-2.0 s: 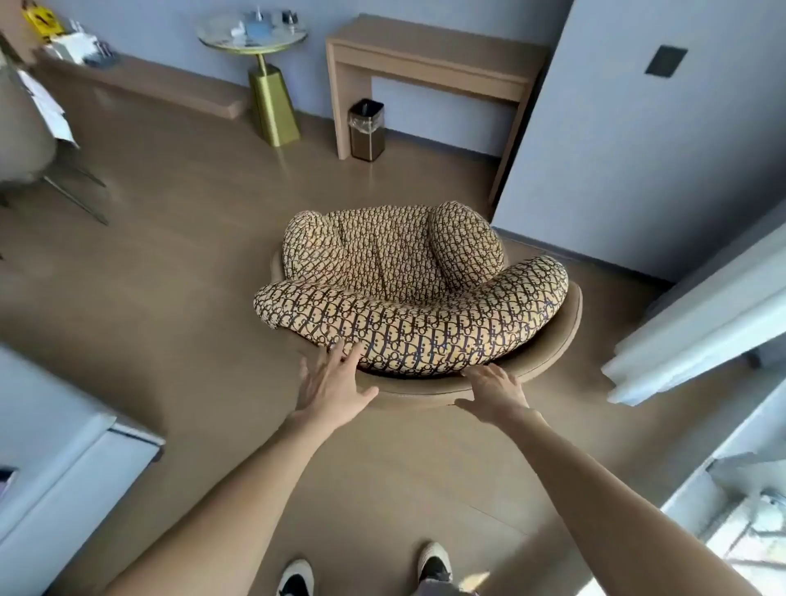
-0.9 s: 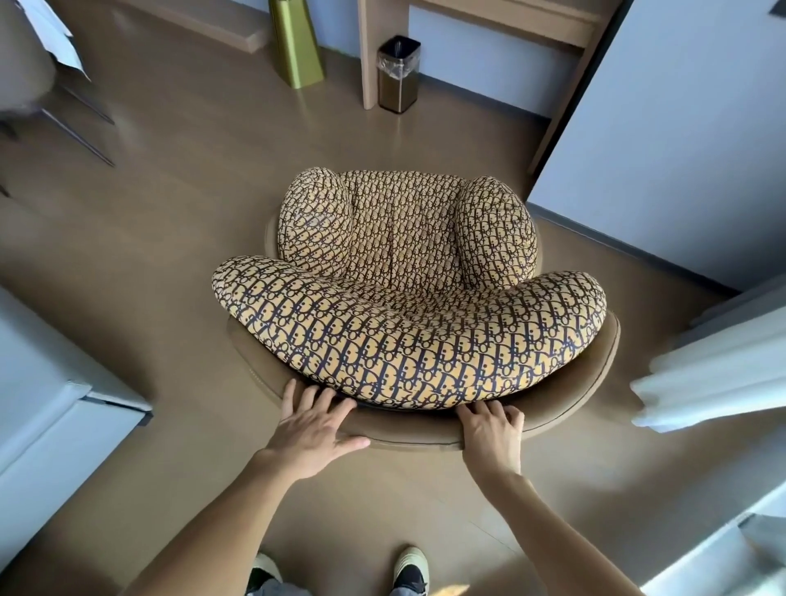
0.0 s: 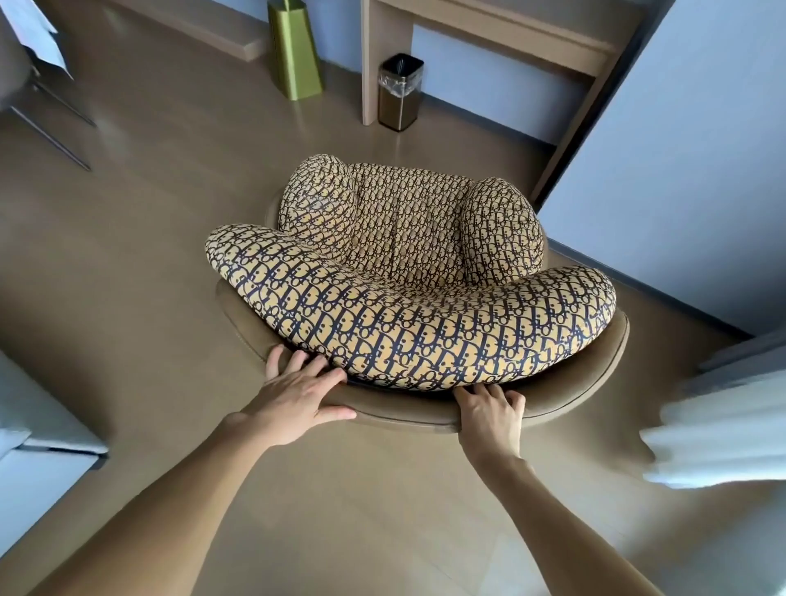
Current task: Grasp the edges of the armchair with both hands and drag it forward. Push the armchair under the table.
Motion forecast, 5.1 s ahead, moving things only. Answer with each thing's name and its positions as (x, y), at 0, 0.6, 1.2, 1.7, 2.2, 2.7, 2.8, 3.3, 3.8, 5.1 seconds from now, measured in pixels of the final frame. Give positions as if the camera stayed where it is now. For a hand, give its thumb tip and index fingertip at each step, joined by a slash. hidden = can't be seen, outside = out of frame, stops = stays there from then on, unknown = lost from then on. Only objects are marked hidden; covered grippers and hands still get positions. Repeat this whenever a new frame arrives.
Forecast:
patterned armchair with tan shell: (414, 295) (424, 233) (435, 179) (438, 139) (440, 126) (432, 117) stops
left hand: (354, 410)/(338, 382) (374, 304)/(359, 292) (398, 218)/(382, 218) (403, 156)/(390, 160) (412, 142)/(398, 145) (400, 150)/(403, 133) (385, 146)/(398, 122) (330, 121)/(346, 87) (325, 89)/(340, 62) (311, 103)/(332, 103)
right hand: (477, 414)/(459, 396) (478, 320)/(463, 310) (482, 236)/(469, 231) (479, 178)/(466, 177) (481, 162)/(469, 157) (454, 161)/(459, 137) (439, 156)/(444, 136) (418, 168)/(443, 136) (339, 79)/(360, 60) (315, 113)/(326, 116)

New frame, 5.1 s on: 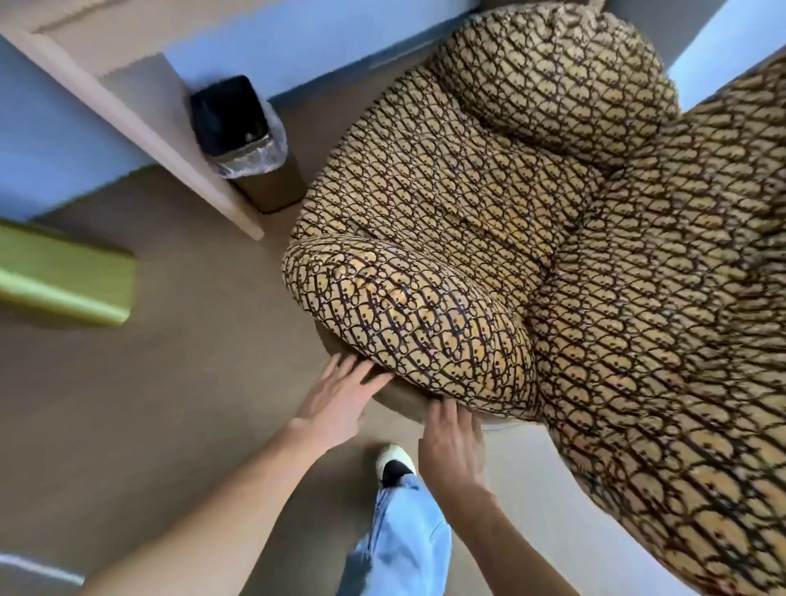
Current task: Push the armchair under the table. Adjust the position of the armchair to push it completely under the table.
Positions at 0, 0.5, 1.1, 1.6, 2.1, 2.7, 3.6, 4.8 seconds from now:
patterned armchair with tan shell: (553, 276) (532, 263) (526, 263) (511, 260) (501, 267) (523, 281) stops
left hand: (361, 413)/(389, 368) (365, 388)/(382, 344) (324, 315)/(358, 290) (295, 259)/(314, 254) (264, 260)/(292, 234) (257, 267)/(312, 240) outside outside
right hand: (439, 441)/(438, 411) (401, 412)/(424, 391) (352, 351)/(377, 326) (311, 301)/(338, 282) (282, 295)/(307, 281) (396, 470)/(468, 447) outside outside

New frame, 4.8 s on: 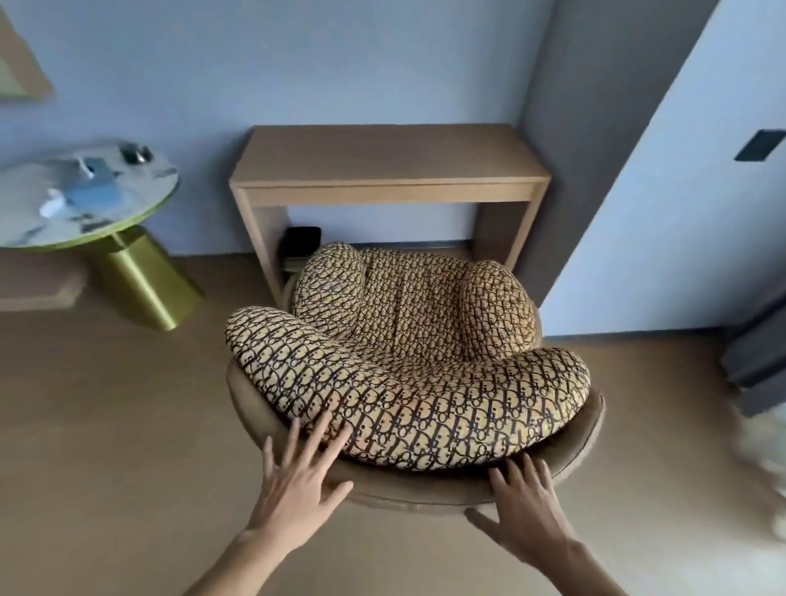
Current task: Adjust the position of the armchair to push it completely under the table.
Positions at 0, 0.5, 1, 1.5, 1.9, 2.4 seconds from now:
patterned armchair with tan shell: (411, 375) (423, 374) (426, 370) (428, 326) (432, 288) (446, 278)
left hand: (352, 483)/(347, 428) (346, 442)/(332, 396) (348, 437)/(351, 381) (372, 375)/(373, 326) (383, 329)/(383, 291) (397, 323)/(387, 292)
right hand: (468, 512)/(492, 481) (462, 460)/(478, 414) (495, 445)/(489, 389) (497, 370)/(489, 325) (495, 323)/(488, 286) (488, 325)/(498, 292)

